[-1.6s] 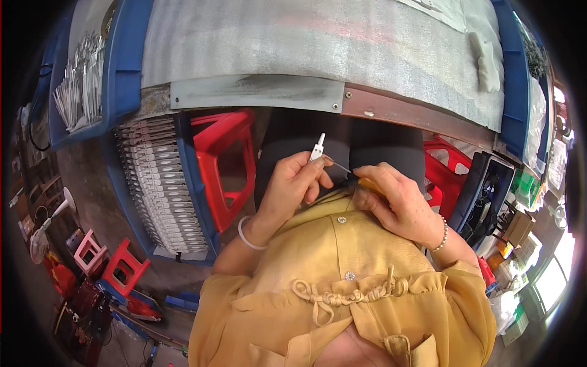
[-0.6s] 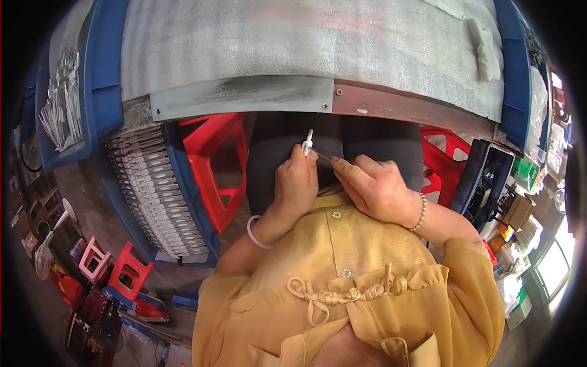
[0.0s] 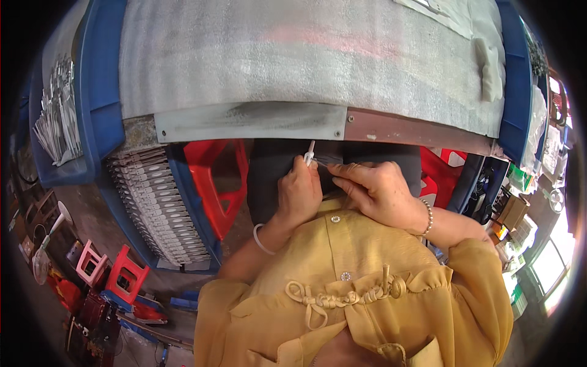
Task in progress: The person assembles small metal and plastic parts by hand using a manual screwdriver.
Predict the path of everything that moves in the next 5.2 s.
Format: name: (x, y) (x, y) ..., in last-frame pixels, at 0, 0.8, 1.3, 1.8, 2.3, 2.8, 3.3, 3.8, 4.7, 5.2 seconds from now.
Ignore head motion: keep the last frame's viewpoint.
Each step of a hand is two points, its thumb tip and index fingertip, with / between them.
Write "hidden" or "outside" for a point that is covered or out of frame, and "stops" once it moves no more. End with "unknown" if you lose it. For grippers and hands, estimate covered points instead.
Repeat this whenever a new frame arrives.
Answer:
metal part with white plastic tip: (309, 157) (305, 159) (307, 160) (304, 160) (305, 152) (284, 182) (320, 180) (314, 189) (304, 203) (298, 204)
yellow-handled screwdriver: (330, 168) (334, 171) (334, 168) (322, 170) (339, 160) (375, 179) stops
small white wiping cloth: (488, 70) (488, 70) (488, 70) (488, 70) (488, 70) (487, 64) (350, 194) (344, 196) (334, 197) (316, 200)
left hand: (316, 165)/(308, 167) (313, 168)/(319, 175) (313, 167)/(313, 170) (311, 166)/(309, 168) (310, 159)/(309, 159) (272, 175)/(300, 175) (325, 186)/(321, 179) (310, 193)/(306, 182) (300, 215)/(296, 210) (294, 212)/(289, 205)
right hand: (341, 185)/(333, 169) (360, 194)/(345, 175) (353, 186)/(341, 165) (349, 189)/(330, 167) (340, 170)/(331, 163) (486, 78)/(497, 63) (378, 185)/(382, 156) (332, 209)/(325, 185) (329, 198)/(319, 175) (313, 202)/(299, 179)

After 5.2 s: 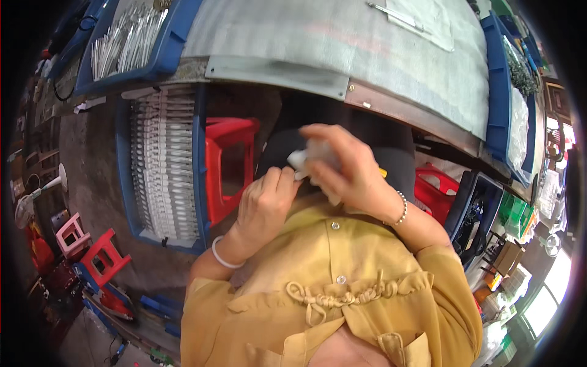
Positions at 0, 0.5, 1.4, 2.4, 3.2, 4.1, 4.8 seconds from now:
metal part with white plastic tip: (299, 175) (298, 176) (296, 177) (282, 177) (147, 148) hidden hidden
small white wiping cloth: (316, 161) (317, 164) (325, 147) (457, 98) hidden hidden (484, 98)
left hand: (293, 185)/(290, 173) (294, 189)/(292, 176) (289, 191)/(289, 180) (278, 192)/(277, 161) (190, 204)/(170, 199) (149, 271)/(137, 273) unknown
right hand: (314, 164)/(306, 135) (315, 163)/(305, 134) (323, 146)/(318, 118) (433, 86)/(427, 62) (149, 156)/(146, 149) (182, 167)/(174, 162) (324, 170)/(314, 161)

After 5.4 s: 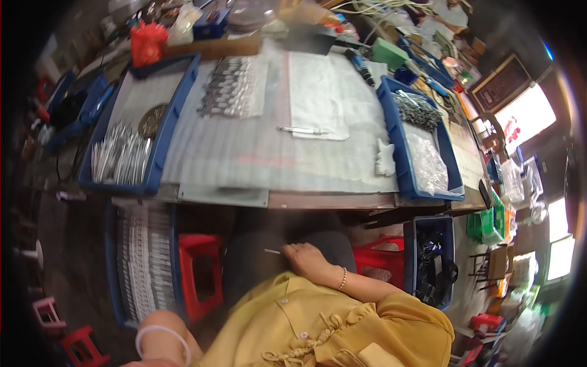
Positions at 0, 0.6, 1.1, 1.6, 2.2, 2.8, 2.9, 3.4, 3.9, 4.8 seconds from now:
yellow-handled screwdriver: (281, 253) (271, 245) (270, 243) (269, 246) (270, 244) (253, 250) (255, 248) (256, 246) (257, 247) (259, 242)
right hand: (290, 261)/(285, 253) (276, 254)/(273, 243) (273, 253)/(270, 243) (271, 255)/(269, 248) (271, 254)/(270, 246) (253, 259)/(253, 253) (254, 258)/(253, 252) (254, 256)/(252, 250) (254, 257)/(249, 250) (252, 249)/(250, 247)

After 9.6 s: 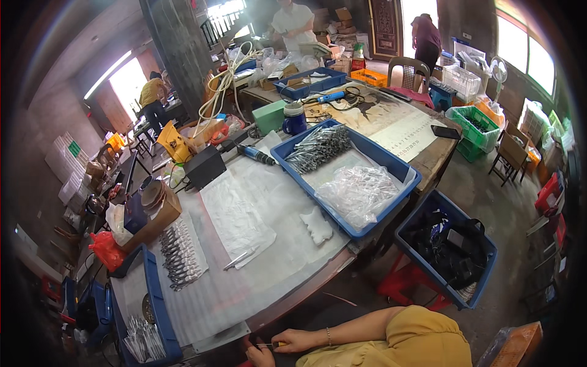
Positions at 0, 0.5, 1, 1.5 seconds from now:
left hand: (259, 340)/(247, 335) (262, 341)/(246, 334) (265, 353)/(248, 349) (264, 355)/(250, 351)

